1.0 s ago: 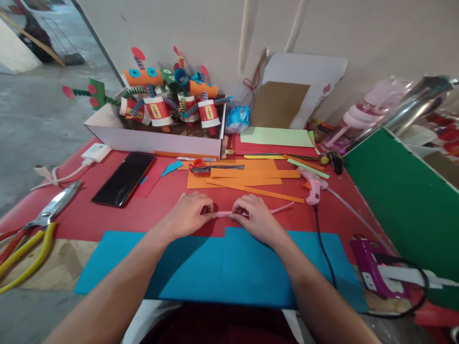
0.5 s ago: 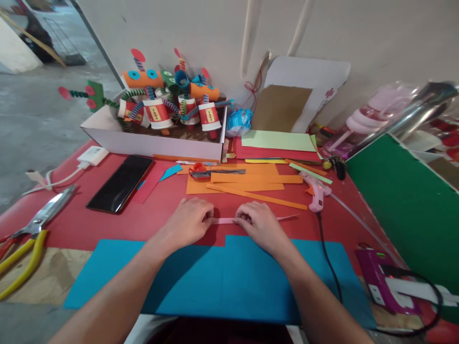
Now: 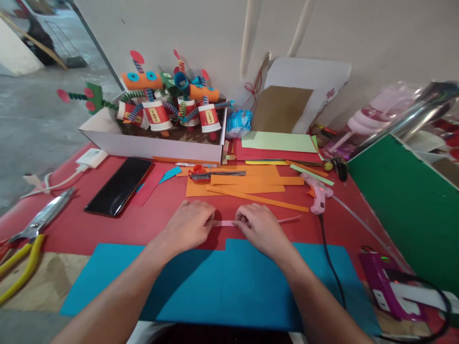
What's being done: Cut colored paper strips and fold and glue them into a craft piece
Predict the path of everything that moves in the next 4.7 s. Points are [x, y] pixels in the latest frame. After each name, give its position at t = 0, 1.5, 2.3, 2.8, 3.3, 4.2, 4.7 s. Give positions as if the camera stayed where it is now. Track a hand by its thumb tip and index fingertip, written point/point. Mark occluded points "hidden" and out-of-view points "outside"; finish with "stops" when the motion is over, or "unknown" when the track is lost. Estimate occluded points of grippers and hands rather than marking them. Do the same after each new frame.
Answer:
pink paper strip: [231, 224] [244, 224] stops
left hand: [210, 219]/[209, 227] [229, 234]/[240, 226] [234, 234]/[241, 226] [232, 236]/[244, 226] [224, 235]/[243, 226] [226, 239]/[242, 231] [229, 239]/[245, 228]
right hand: [233, 221]/[238, 224] [254, 218]/[257, 226] [252, 219]/[258, 225] [267, 218]/[271, 227] [284, 221]/[287, 227] [286, 227]/[290, 232] [269, 221]/[268, 226]

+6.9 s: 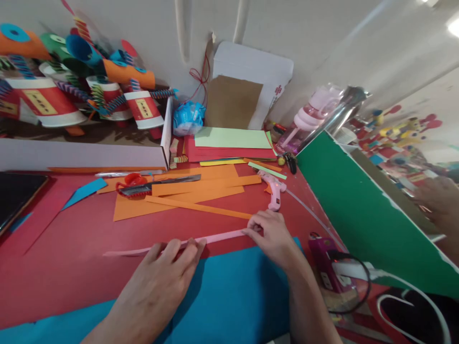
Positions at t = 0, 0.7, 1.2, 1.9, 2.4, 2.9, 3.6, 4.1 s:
pink paper strip: [199, 241] [200, 241] [198, 241] [198, 247] [198, 245] [196, 247] [164, 257] [222, 228]
orange paper strip: [205, 208] [210, 219] stops
left hand: [183, 264]/[204, 243] [181, 264]/[203, 246] [181, 261]/[204, 243] [184, 262]/[199, 248] [179, 263]/[202, 245] [187, 267]/[200, 249] [99, 275]/[113, 268] [139, 208]/[155, 204]
right hand: [242, 225]/[250, 233] [247, 222]/[254, 232] [251, 224]/[255, 231] [197, 296]/[202, 246] [217, 278]/[217, 236] [199, 288]/[204, 232] [168, 304]/[168, 250] [171, 219]/[174, 220]

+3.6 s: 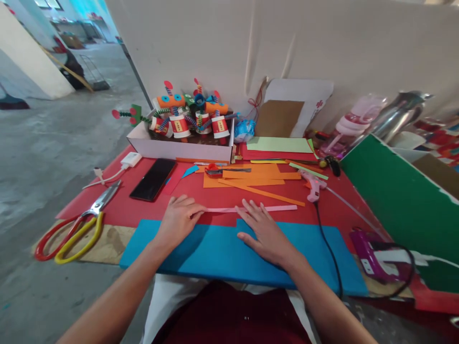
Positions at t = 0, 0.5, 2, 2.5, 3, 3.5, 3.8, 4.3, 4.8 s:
pink paper strip: [233, 209] [272, 191] [274, 204] [273, 206] [271, 206] [270, 207] [265, 210] [258, 208] [257, 209]
left hand: [203, 208]/[206, 210] [233, 170]/[237, 171] [242, 176]/[236, 178] [236, 167]/[235, 166] [242, 176]/[240, 178] [240, 171]/[238, 178] [242, 173]/[240, 178] [240, 171]/[236, 178] [234, 166]/[227, 176]
right hand: [237, 233]/[234, 207] [243, 182]/[242, 186] [241, 180]/[238, 189] [240, 175]/[237, 184] [238, 175]/[235, 185] [237, 175]/[236, 187] [236, 178]/[236, 189] [235, 180]/[234, 188] [235, 186]/[233, 193]

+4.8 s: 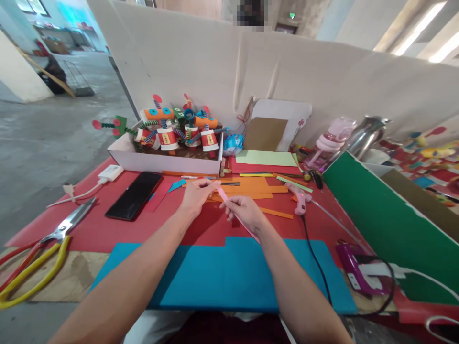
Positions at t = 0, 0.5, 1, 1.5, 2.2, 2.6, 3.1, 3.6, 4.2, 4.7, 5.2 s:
pink paper strip: [245, 226] [244, 225] [242, 224] [239, 218] [240, 217] [239, 213] [246, 172] [240, 180] [237, 187] [234, 189] [236, 191]
left hand: [222, 181]/[215, 191] [230, 190]/[225, 196] [227, 188]/[222, 194] [222, 182]/[217, 191] [224, 187]/[220, 190] [196, 165]/[196, 170] [224, 188]/[221, 199] [239, 194]/[233, 202] [238, 197]/[234, 206] [238, 193]/[234, 201] [239, 197]/[233, 204]
right hand: [223, 201]/[221, 209] [222, 197]/[223, 207] [221, 197]/[221, 208] [221, 201]/[221, 208] [222, 203]/[222, 211] [228, 209]/[228, 218] [246, 187]/[241, 182] [235, 187]/[227, 191] [236, 188]/[231, 196] [234, 191]/[233, 196] [233, 192]/[232, 196]

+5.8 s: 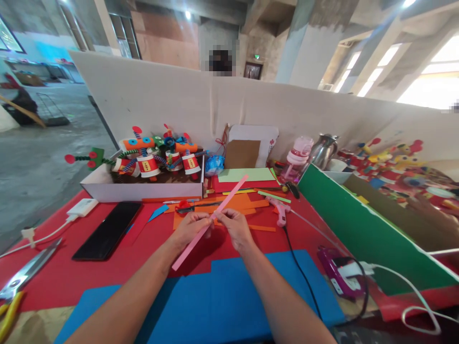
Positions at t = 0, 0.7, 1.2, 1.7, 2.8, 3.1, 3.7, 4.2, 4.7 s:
pink paper strip: [212, 219] [219, 227] [214, 214] [217, 220] [217, 212] [218, 209] [240, 198] [252, 194] [247, 194]
left hand: [216, 218]/[212, 230] [220, 231]/[216, 241] [215, 217]/[215, 226] [217, 225]/[215, 234] [220, 219]/[218, 226] [221, 219]/[217, 226] [222, 226]/[220, 233] [222, 226]/[220, 233] [223, 221]/[215, 230]
right hand: [215, 211]/[217, 218] [253, 194]/[254, 200] [246, 192]/[238, 199] [224, 205]/[225, 213] [218, 209]/[218, 214] [213, 214]/[213, 219] [237, 198]/[236, 205] [251, 193]/[250, 200] [244, 194]/[243, 200]

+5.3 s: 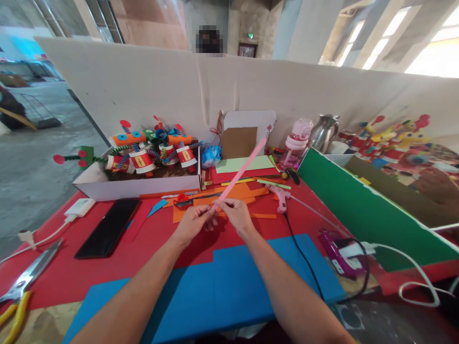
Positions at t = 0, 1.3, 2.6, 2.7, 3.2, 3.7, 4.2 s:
pink paper strip: [235, 180] [226, 194] [219, 215] [219, 218] [213, 210] [202, 241] [185, 227]
orange paper strip: [238, 215] [238, 215] [238, 215] [238, 215] [238, 215] [238, 215] [245, 230]
left hand: [219, 208]/[216, 219] [220, 212]/[218, 219] [220, 220]/[220, 226] [221, 223]/[221, 229] [218, 214]/[217, 219] [210, 205]/[210, 208] [187, 190]/[190, 194]
right hand: [217, 200]/[215, 208] [221, 201]/[222, 205] [239, 188]/[241, 195] [248, 184]/[248, 192] [231, 189]/[226, 200] [203, 218]/[205, 224] [214, 213]/[214, 217]

